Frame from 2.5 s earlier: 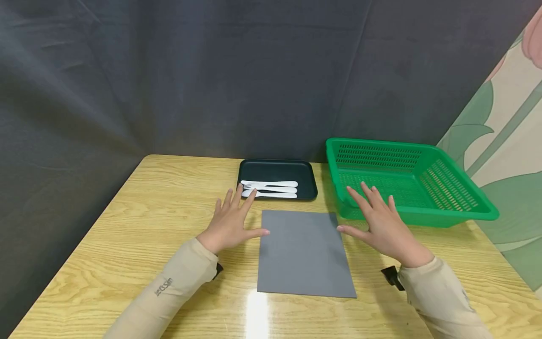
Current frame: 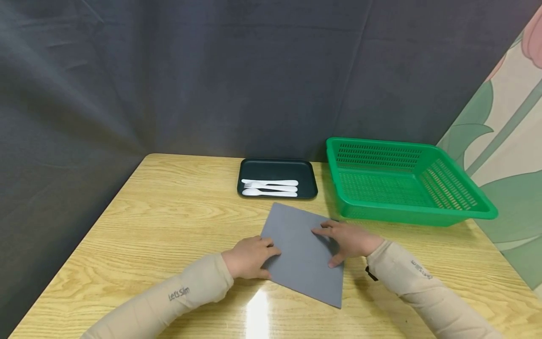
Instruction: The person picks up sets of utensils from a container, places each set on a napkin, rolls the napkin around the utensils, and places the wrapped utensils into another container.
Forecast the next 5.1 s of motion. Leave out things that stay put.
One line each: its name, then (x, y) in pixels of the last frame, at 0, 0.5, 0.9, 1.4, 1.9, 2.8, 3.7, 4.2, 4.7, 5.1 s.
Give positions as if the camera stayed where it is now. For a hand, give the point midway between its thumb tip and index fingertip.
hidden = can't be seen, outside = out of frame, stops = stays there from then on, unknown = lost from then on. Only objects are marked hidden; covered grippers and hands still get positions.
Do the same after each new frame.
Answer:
left hand: (282, 266) (281, 263) (281, 260) (280, 257) (279, 254) stops

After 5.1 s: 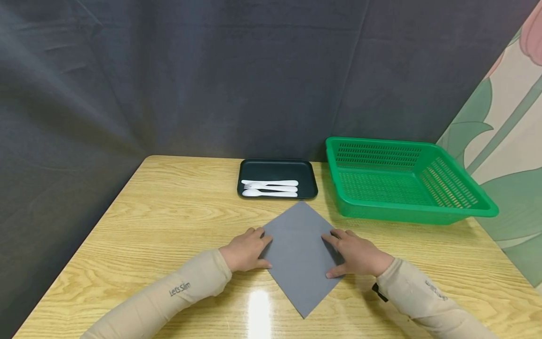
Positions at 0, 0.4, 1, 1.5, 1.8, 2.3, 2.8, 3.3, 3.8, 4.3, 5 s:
right hand: (331, 256) (331, 256) (329, 248) (323, 232) (322, 226) (316, 218) (314, 213) (308, 209) (305, 204) (303, 201) (294, 196)

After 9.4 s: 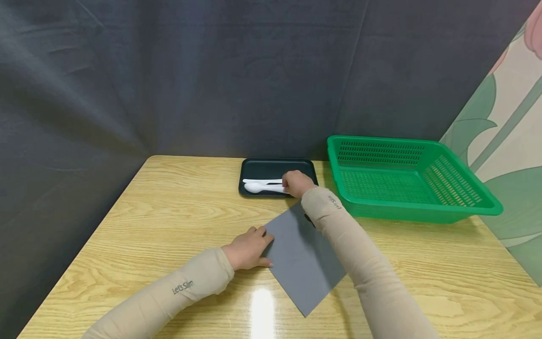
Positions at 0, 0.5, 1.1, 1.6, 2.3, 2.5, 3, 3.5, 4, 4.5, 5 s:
white plastic spoon: (272, 189) (273, 188) (274, 186) (276, 185) (278, 184) (279, 184) (282, 183) (287, 182) stops
right hand: (290, 190) (290, 189) (292, 187) (294, 187) (298, 186) (299, 186) (303, 187) (309, 187) (312, 189) stops

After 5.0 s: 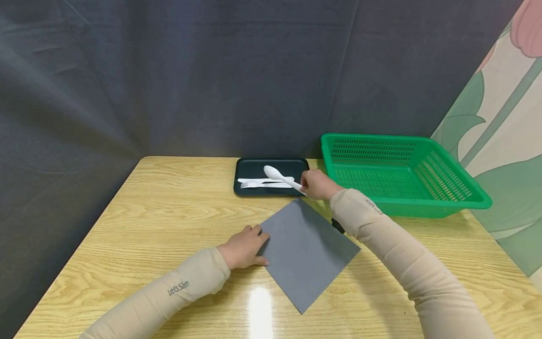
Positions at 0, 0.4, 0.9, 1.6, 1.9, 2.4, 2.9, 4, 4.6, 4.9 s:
white plastic spoon: (286, 181) (287, 181) (288, 183) (291, 187) (292, 189) (293, 190) (295, 193) (294, 200) (292, 205) (291, 207)
right hand: (308, 190) (308, 191) (307, 194) (307, 199) (308, 201) (308, 203) (309, 206) (306, 214) (304, 218) (302, 222)

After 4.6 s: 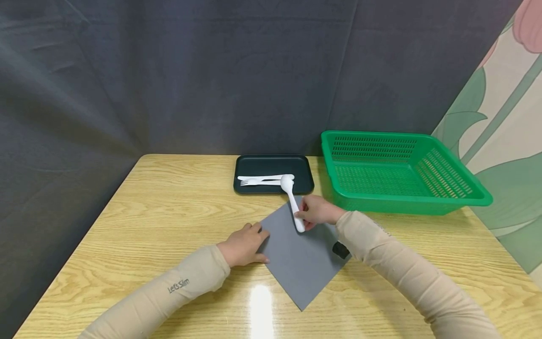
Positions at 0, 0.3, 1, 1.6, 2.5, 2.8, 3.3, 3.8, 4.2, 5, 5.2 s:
white plastic spoon: (292, 202) (291, 205) (290, 212) (289, 216) (288, 222) (288, 223) stops
right hand: (304, 216) (302, 219) (300, 225) (299, 230) (298, 237) (298, 238) stops

